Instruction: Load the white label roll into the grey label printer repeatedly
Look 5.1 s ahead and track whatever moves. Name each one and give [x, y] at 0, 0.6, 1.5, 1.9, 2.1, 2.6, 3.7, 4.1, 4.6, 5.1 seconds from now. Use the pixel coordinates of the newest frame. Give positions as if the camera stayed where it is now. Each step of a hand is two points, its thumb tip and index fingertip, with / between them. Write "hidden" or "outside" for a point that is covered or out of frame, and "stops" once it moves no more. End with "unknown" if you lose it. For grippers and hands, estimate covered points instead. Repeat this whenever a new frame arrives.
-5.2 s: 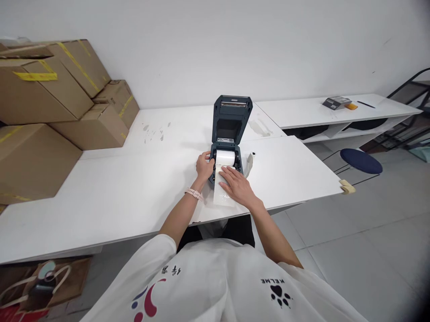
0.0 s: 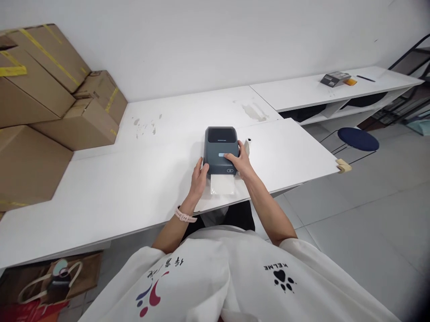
grey label printer: [221, 150] [223, 145] [222, 133] stops
large white label roll: hidden [221, 153] [218, 147] [221, 144] [243, 135] [277, 145] [266, 143] stops
small white label roll: [247, 144] [247, 144] [247, 144] [247, 144] [247, 144] [247, 144] [248, 143] [230, 131] [218, 148] [217, 151]
left hand: [206, 165]/[202, 157] [197, 146]/[204, 140] [209, 153]/[207, 146] [208, 153]/[207, 146] [208, 153]/[207, 146] stops

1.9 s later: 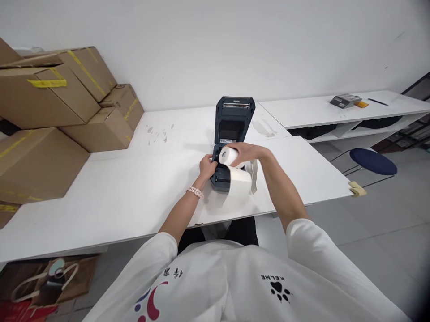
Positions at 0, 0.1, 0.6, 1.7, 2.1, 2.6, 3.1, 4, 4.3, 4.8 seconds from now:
large white label roll: [229, 157] [252, 151] [285, 162] [275, 159] stops
small white label roll: [254, 165] [254, 165] [254, 165] [256, 158] [239, 145] [225, 160] [224, 164] stops
left hand: [215, 164]/[215, 157] [215, 164]/[215, 156] [215, 164]/[214, 157] [216, 164]/[214, 156] [216, 164]/[215, 157] [217, 164]/[215, 157] [219, 163]/[215, 156] [223, 163]/[215, 155] [223, 161]/[216, 156] [221, 172]/[212, 164]
right hand: [233, 166]/[223, 150] [254, 163]/[244, 141] [284, 167]/[284, 153] [250, 159]/[253, 152] [237, 154]/[234, 147] [227, 162]/[222, 157] [222, 191]/[221, 176] [231, 185]/[225, 183] [234, 193]/[228, 183] [266, 101]/[250, 101]

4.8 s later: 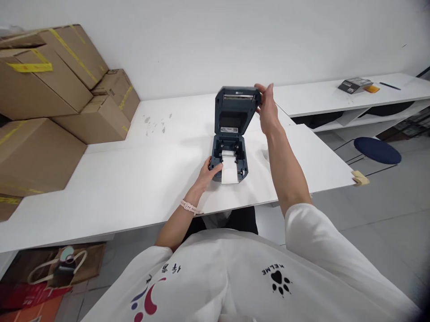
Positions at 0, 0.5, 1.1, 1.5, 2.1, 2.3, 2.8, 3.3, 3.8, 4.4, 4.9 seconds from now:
grey label printer: [231, 136] [230, 153] [230, 154] [230, 153] [231, 150] [232, 148] [232, 129] [232, 131] [231, 133] [231, 133] [232, 128]
large white label roll: [266, 153] [266, 153] [266, 153] [266, 153] [266, 153] [266, 153] [266, 153] [266, 153] [276, 150] [281, 148] [238, 136]
small white label roll: [228, 155] [228, 155] [228, 155] [228, 155] [228, 155] [228, 155] [228, 155] [233, 149] [257, 144] [258, 147] [258, 147]
left hand: [222, 162]/[213, 153] [226, 156]/[222, 151] [219, 175]/[216, 179] [229, 181]/[225, 190] [208, 156]/[215, 150] [213, 146]/[215, 140] [223, 153]/[215, 139] [218, 154]/[216, 138] stops
right hand: [272, 82]/[253, 83] [239, 159]/[248, 146] [238, 159]/[245, 147] [235, 155]/[246, 143] [255, 157]/[252, 146] [261, 139]/[254, 128] [232, 137]/[228, 133] [236, 155]/[227, 148] [259, 150]/[254, 144] [279, 157]/[274, 144] [244, 149]/[239, 135]

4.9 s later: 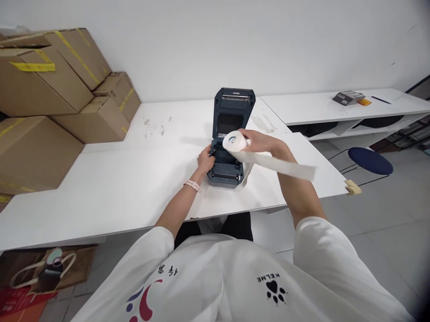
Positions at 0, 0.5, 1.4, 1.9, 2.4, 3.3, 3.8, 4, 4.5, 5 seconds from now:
grey label printer: [229, 134] [229, 138] [228, 138] [228, 138] [226, 158] [227, 158] [226, 157] [226, 158] [227, 157] [227, 141]
large white label roll: [234, 143] [223, 153] stops
left hand: [213, 159]/[212, 144] [212, 159]/[213, 145] [216, 158]/[214, 147] [221, 174]/[213, 161] [214, 155]/[209, 152] [217, 184]/[215, 190] [211, 182]/[211, 198] [202, 171]/[204, 167] [204, 161]/[209, 154] [213, 159]/[210, 151]
right hand: [240, 155]/[236, 141] [225, 162]/[221, 149] [220, 182]/[216, 170] [262, 90]/[251, 88] [239, 165]/[235, 164] [239, 169]/[232, 164] [229, 168]/[226, 164] [230, 173]/[230, 163] [252, 167]/[247, 155] [244, 102]/[255, 83]

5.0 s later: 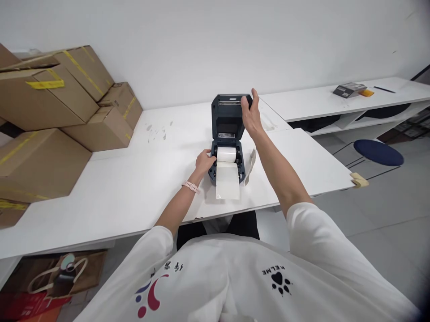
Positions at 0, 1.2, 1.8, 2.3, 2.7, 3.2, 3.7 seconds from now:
large white label roll: [226, 155] [284, 148] [275, 153] stops
small white label roll: [254, 154] [254, 154] [254, 154] [256, 148] [259, 142] [224, 157] [225, 158]
right hand: [241, 102]/[250, 83] [280, 159]/[273, 138] [286, 144]/[290, 129] unknown

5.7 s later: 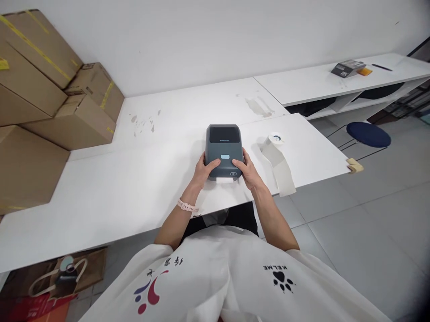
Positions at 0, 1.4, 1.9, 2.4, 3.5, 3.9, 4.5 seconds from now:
grey label printer: [224, 151] [224, 146] [225, 129] stops
large white label roll: [274, 142] [274, 142] [274, 142] [274, 142] [274, 144] [256, 135] [220, 146]
small white label roll: hidden [222, 155] [222, 155] [219, 152] [248, 156] [248, 156] hidden
left hand: [220, 158]/[214, 150] [196, 144]/[207, 139] [214, 151]/[208, 137] [209, 152]/[204, 135] stops
right hand: [233, 159]/[241, 144] [255, 143]/[249, 129] [234, 115]/[242, 100] [221, 154]/[215, 151] [278, 151]/[275, 139] [254, 142]/[251, 133] [222, 155]/[217, 140]

